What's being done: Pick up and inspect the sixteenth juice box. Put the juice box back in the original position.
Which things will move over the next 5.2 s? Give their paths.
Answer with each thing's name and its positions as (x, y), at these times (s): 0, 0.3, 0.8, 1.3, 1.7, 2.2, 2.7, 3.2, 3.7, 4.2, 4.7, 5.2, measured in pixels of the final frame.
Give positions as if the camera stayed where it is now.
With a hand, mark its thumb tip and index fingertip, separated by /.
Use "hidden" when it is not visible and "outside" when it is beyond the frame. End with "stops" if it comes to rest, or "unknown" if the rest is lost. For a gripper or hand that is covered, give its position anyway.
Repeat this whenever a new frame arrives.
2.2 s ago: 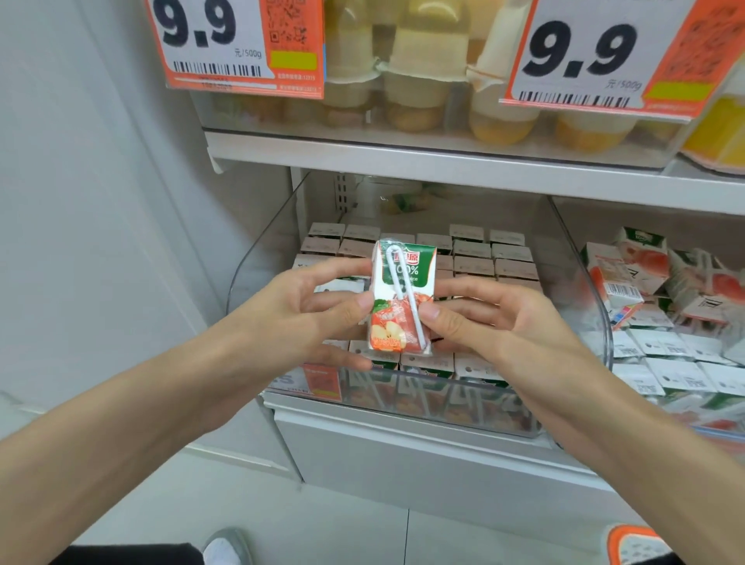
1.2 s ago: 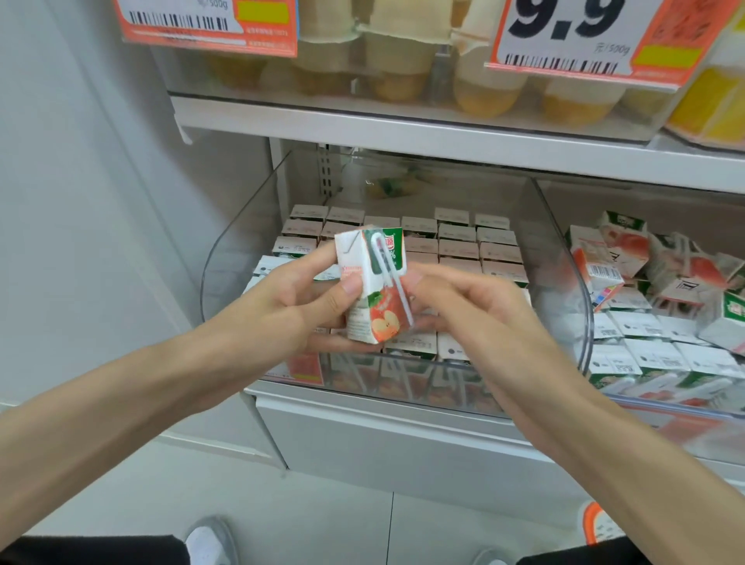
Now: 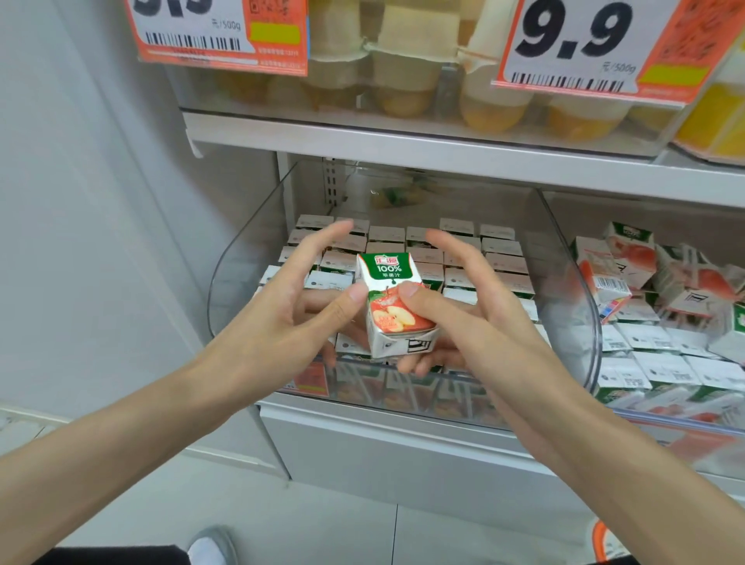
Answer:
red apple juice box: (396, 303) (393, 305) (380, 276) (399, 280) (391, 284) (391, 291) (391, 295) (412, 276) (442, 265) (433, 268) (418, 293) (423, 295)
left hand: (360, 289)/(366, 227) (367, 336)/(403, 271) (373, 310)/(382, 262) (371, 296)/(367, 201) (364, 317)/(377, 258) (376, 313)/(376, 263) (399, 314)/(388, 257) (397, 336)/(391, 254) (395, 321)/(393, 270) (400, 316)/(396, 264) (401, 315)/(398, 272) (430, 300)/(432, 277)
right hand: (401, 287)/(416, 233) (421, 267)/(391, 267) (406, 326)/(383, 271) (409, 303)/(439, 206) (398, 332)/(402, 270) (405, 310)/(379, 281) (406, 286)/(391, 252) (426, 283)/(422, 240) (463, 256)/(454, 212) (457, 257)/(442, 221) (435, 299)/(423, 294) (479, 306)/(476, 288)

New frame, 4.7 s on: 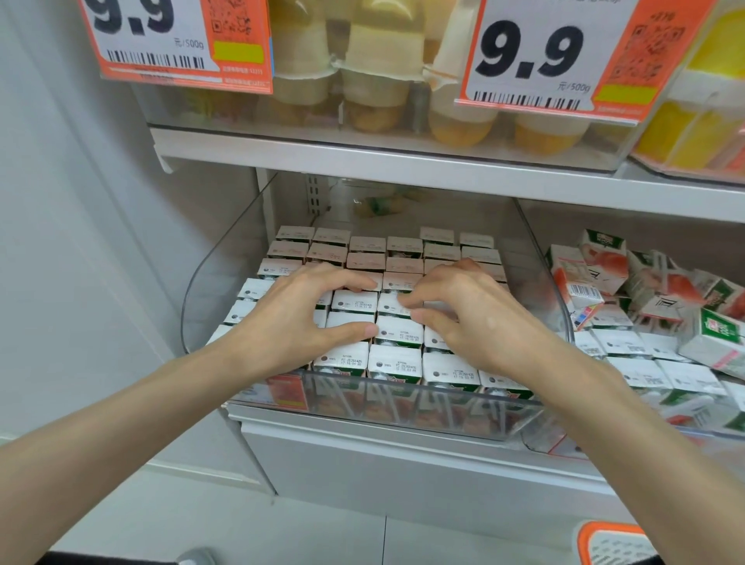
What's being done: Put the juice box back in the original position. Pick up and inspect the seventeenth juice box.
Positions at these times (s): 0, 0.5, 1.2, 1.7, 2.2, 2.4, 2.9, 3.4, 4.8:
red apple juice box: (444, 310) (444, 310) (459, 281) (415, 317) (378, 320) (369, 313) (368, 316) (364, 317) (364, 308)
left hand: (379, 327)/(378, 283) (409, 311)/(412, 288) (433, 285)/(444, 260) (379, 303)/(412, 293) (355, 326)/(382, 270) (347, 314)/(375, 266) (347, 309)/(385, 305) (349, 323)/(364, 301) (339, 306)/(357, 285)
right hand: (415, 309)/(403, 305) (458, 315)/(455, 297) (479, 301)/(483, 245) (439, 328)/(441, 309) (415, 325)/(409, 325) (416, 329)/(399, 315) (383, 343)/(392, 307) (384, 348)/(377, 316) (398, 318)/(388, 305)

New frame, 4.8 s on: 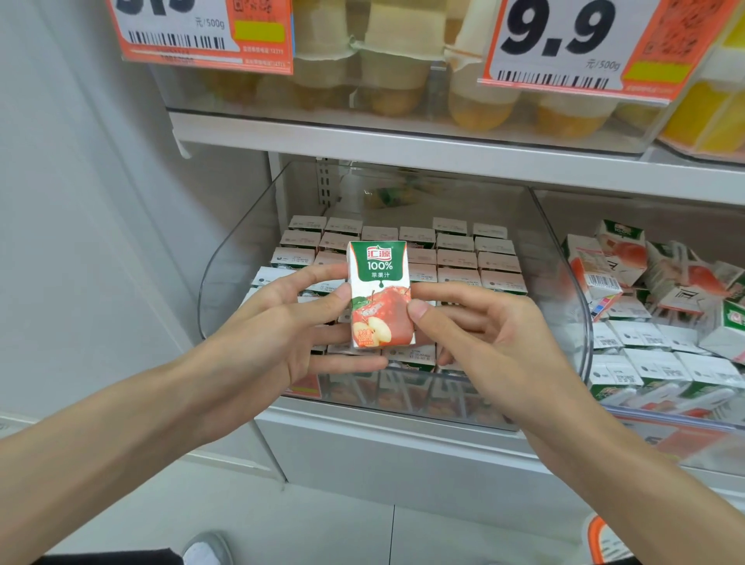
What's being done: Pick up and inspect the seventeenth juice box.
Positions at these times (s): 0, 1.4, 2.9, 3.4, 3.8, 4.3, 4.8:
red apple juice box: (380, 295) (376, 294) (391, 299) (388, 294) (399, 286) (376, 288) (395, 287)
left hand: (355, 292)/(372, 273) (370, 316)/(370, 267) (387, 338)/(366, 277) (372, 333)/(358, 277) (364, 310)/(377, 256) (370, 317)/(387, 271) (377, 319)/(373, 246)
right hand: (414, 305)/(404, 292) (395, 332)/(401, 300) (413, 293)/(395, 285) (418, 295)/(406, 276) (429, 280)/(424, 234) (393, 307)/(393, 282) (409, 314)/(396, 271)

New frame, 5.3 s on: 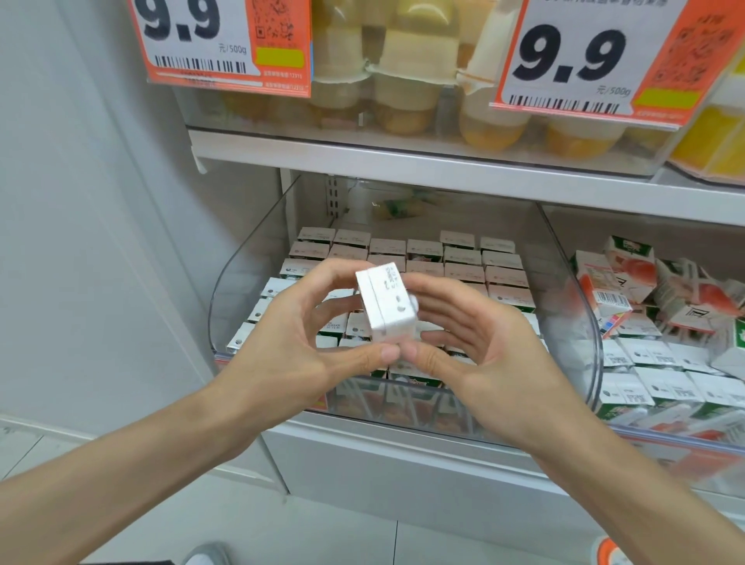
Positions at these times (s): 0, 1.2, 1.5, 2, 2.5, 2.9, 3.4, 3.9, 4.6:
red apple juice box: (388, 305) (399, 305) (404, 307) (396, 306) (403, 313) (390, 295) (401, 302) (396, 299) (390, 314)
left hand: (398, 361)/(392, 281) (403, 349)/(398, 264) (398, 335)/(407, 278) (386, 333)/(393, 267) (391, 348)/(390, 272) (371, 309)/(380, 273) (378, 342)/(378, 296) (380, 321)/(386, 285) (357, 284)/(397, 290)
right hand: (400, 349)/(397, 280) (408, 332)/(413, 288) (417, 332)/(417, 282) (440, 292)/(410, 273) (432, 291)/(414, 281) (410, 330)/(407, 282) (411, 342)/(410, 289) (413, 312)/(416, 290) (416, 336)/(423, 285)

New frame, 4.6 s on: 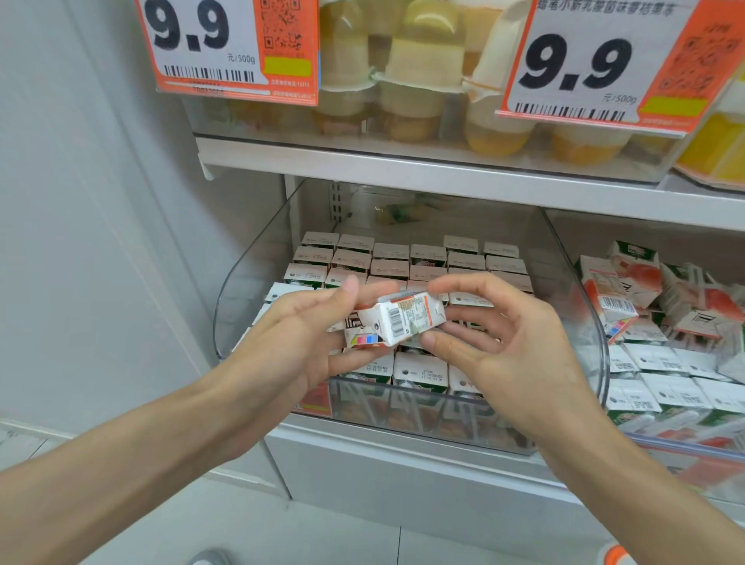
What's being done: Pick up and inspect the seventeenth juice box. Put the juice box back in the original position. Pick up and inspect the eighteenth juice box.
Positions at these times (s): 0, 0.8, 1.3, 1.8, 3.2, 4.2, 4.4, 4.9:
red apple juice box: (395, 319) (488, 285) (472, 313) (479, 315) hidden hidden hidden hidden
juice box with yellow-orange fruit picture: hidden hidden hidden (517, 326) (394, 304) (407, 319) (395, 306) (403, 308)
left hand: (362, 290)/(402, 296) (429, 336)/(437, 267) (472, 329)/(477, 291) (516, 337)/(506, 312) (375, 301)/(403, 302) (384, 303)/(416, 275) (370, 293)/(407, 274) (391, 299)/(415, 297)
right hand: (421, 342)/(428, 291) (500, 280)/(500, 238) (506, 329)/(476, 301) (552, 318)/(536, 287) (438, 314)/(431, 307) (401, 348)/(401, 308) (428, 324)/(417, 295) (417, 343)/(402, 299)

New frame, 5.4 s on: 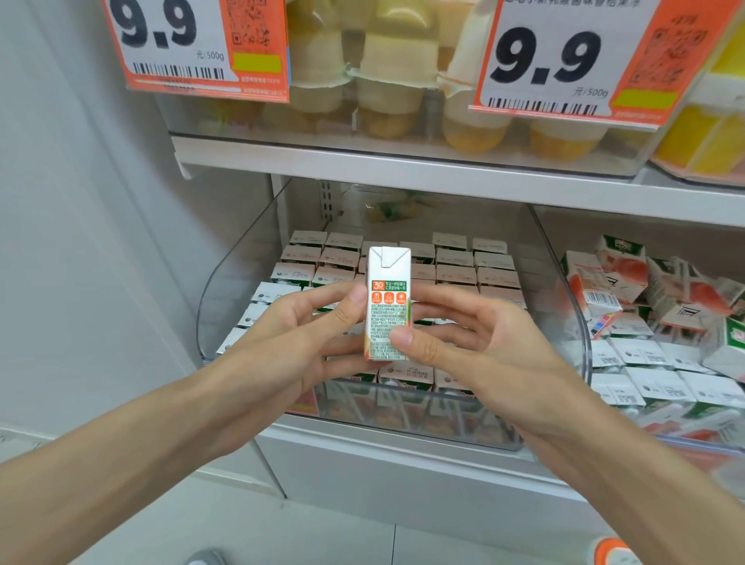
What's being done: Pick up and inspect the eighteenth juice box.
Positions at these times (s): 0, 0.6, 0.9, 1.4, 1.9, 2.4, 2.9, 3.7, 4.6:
left hand: (367, 294)/(399, 291) (365, 295)/(391, 293) (352, 291)/(384, 292) (355, 294)/(369, 280) (387, 314)/(386, 294) (364, 296)/(382, 284) (367, 321)/(382, 283) (364, 306)/(392, 295) (359, 282)/(364, 271)
right hand: (395, 341)/(396, 290) (400, 321)/(406, 295) (407, 315)/(411, 292) (417, 311)/(407, 297) (399, 307)/(379, 305) (413, 302)/(393, 307) (396, 316)/(396, 300) (386, 333)/(383, 296) (407, 297)/(408, 269)

